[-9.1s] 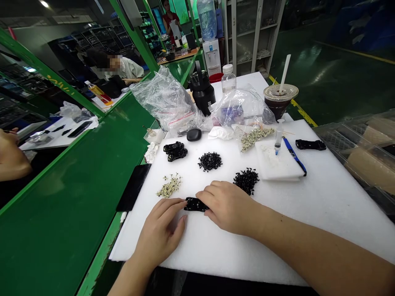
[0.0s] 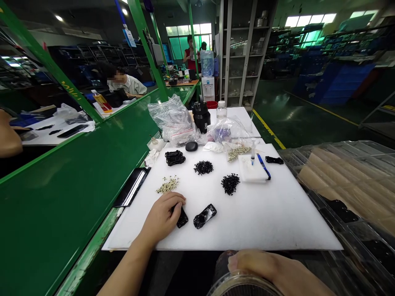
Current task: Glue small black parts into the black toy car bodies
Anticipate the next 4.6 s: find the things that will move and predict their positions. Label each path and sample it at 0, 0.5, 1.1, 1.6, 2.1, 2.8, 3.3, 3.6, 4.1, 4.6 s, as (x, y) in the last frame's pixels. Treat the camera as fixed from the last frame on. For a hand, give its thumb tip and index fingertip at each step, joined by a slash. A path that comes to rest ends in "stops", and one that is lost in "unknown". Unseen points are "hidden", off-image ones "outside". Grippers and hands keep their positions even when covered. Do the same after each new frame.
black toy car body: (181, 217) (181, 217) (181, 217) (181, 217) (181, 217) (179, 216) (188, 201) (200, 191) (199, 192) (200, 187)
black toy car body: (205, 216) (205, 216) (205, 216) (205, 216) (205, 216) (205, 216) (205, 216) (205, 216) (202, 210) (200, 200)
plastic drink cup with straw: hidden hidden (293, 148) (260, 126) (258, 127) stops
left hand: (180, 203)/(186, 207) (181, 202)/(186, 207) (179, 203)/(185, 207) (179, 205)/(185, 208) (180, 205)/(186, 207) (164, 227)/(188, 208) (186, 203)/(190, 198) (197, 203)/(199, 193) (196, 213)/(200, 207) (197, 203)/(198, 199)

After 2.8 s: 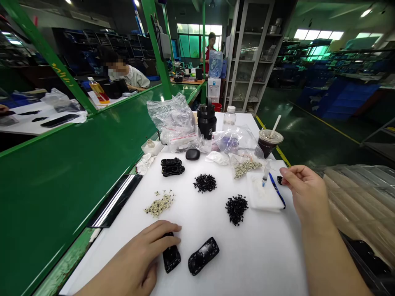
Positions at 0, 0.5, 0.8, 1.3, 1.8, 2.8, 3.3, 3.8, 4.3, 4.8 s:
black toy car body: (171, 253) (183, 229) (200, 217) (199, 217) (200, 212) (194, 216) (197, 219) (201, 222) stops
black toy car body: (204, 256) (204, 256) (204, 256) (201, 246) (200, 230) (201, 232) (201, 237) (194, 241) (186, 244) (193, 249)
glue syringe with blue tip: (265, 174) (265, 174) (265, 174) (265, 174) (267, 170) (272, 178) (288, 178) (268, 179) (279, 180) (293, 180)
left hand: (149, 269)/(183, 243) (181, 233)/(187, 224) (195, 235)/(199, 221) (194, 249)/(199, 240) (195, 235)/(197, 228) (204, 235)/(191, 229) (198, 253)/(217, 232) (207, 227)/(193, 201) (175, 243)/(192, 233) (186, 244)/(192, 237)
right hand: (281, 167)/(287, 172) (298, 169)/(280, 172) (293, 175)/(277, 166) (309, 167)/(279, 166) (277, 164)/(275, 156) (293, 160)/(272, 180) (321, 166)/(281, 180) (287, 161)/(274, 184) (272, 163)/(268, 186) (314, 161)/(291, 185)

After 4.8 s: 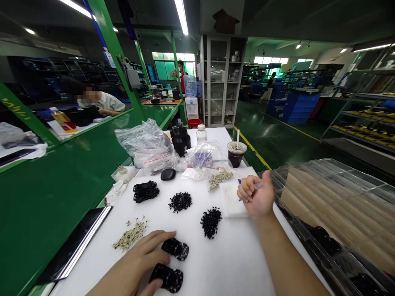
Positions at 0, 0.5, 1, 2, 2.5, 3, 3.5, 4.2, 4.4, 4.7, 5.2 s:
black toy car body: (175, 248) (176, 239) (195, 212) (192, 217) (190, 217) (189, 217) (190, 218) (192, 205) (188, 202) (190, 203) (191, 214)
glue syringe with blue tip: (254, 186) (244, 190) (193, 180) (197, 185) (193, 195) (195, 195) (194, 195) (204, 171) (223, 173) (220, 171) (199, 183)
left hand: (160, 275)/(167, 264) (166, 248)/(178, 235) (194, 219)/(197, 210) (193, 222)/(195, 216) (193, 220)/(193, 221) (193, 220)/(193, 220) (192, 221)/(193, 221) (189, 211)/(190, 200) (186, 205)/(185, 195) (187, 207)/(186, 196) (195, 219)/(198, 207)
right hand: (260, 168)/(250, 191) (259, 173)/(251, 196) (207, 154)/(199, 194) (203, 162)/(200, 195) (192, 173)/(195, 204) (190, 176)/(197, 204) (192, 175)/(196, 204) (202, 160)/(207, 180) (219, 162)/(227, 168) (215, 169)/(222, 173) (212, 159)/(201, 193)

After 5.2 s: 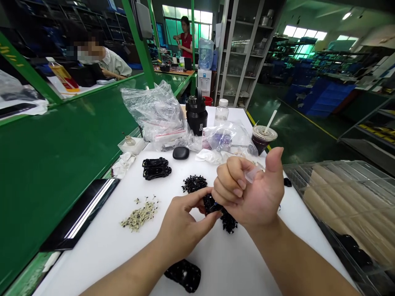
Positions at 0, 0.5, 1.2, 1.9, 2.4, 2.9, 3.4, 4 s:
black toy car body: (212, 204) (212, 206) (210, 208) (208, 210) (216, 201) (188, 218) (181, 216) (181, 216)
black toy car body: (183, 275) (183, 275) (183, 275) (183, 275) (183, 275) (183, 275) (187, 267) (227, 201)
glue syringe with blue tip: (251, 174) (248, 179) (244, 196) (242, 198) (261, 162) (247, 164) (260, 162) (270, 154)
left hand: (219, 212)/(221, 198) (218, 213)/(223, 203) (218, 213)/(219, 217) (216, 214)/(221, 217) (214, 208)/(215, 193) (185, 226)/(191, 214) (173, 267)/(186, 256) (227, 205)/(228, 195)
right hand: (283, 141)/(248, 188) (251, 158)/(249, 194) (245, 175)/(247, 210) (240, 178)/(245, 213) (264, 150)/(252, 162) (241, 167)/(240, 167) (253, 149)/(254, 153) (297, 123)/(265, 172)

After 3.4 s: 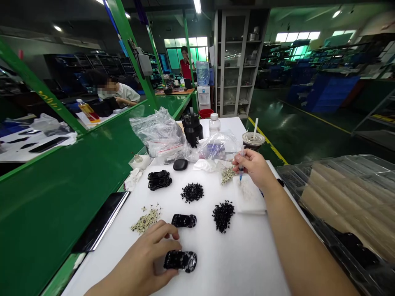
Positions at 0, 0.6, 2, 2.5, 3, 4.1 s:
black toy car body: (180, 261) (211, 202) (202, 205) (202, 205) (209, 194) (201, 203)
glue syringe with blue tip: (242, 166) (220, 161) (209, 172) (209, 173) (240, 163) (218, 170)
left hand: (171, 263)/(182, 253) (214, 207)/(214, 198) (206, 209)/(208, 209) (207, 209)/(206, 211) (210, 199)/(208, 188) (205, 207)/(206, 209)
right hand: (233, 156)/(238, 159) (231, 139)/(220, 174) (213, 151)/(212, 187) (213, 153)/(211, 189) (230, 155)/(238, 165) (215, 158)/(216, 187)

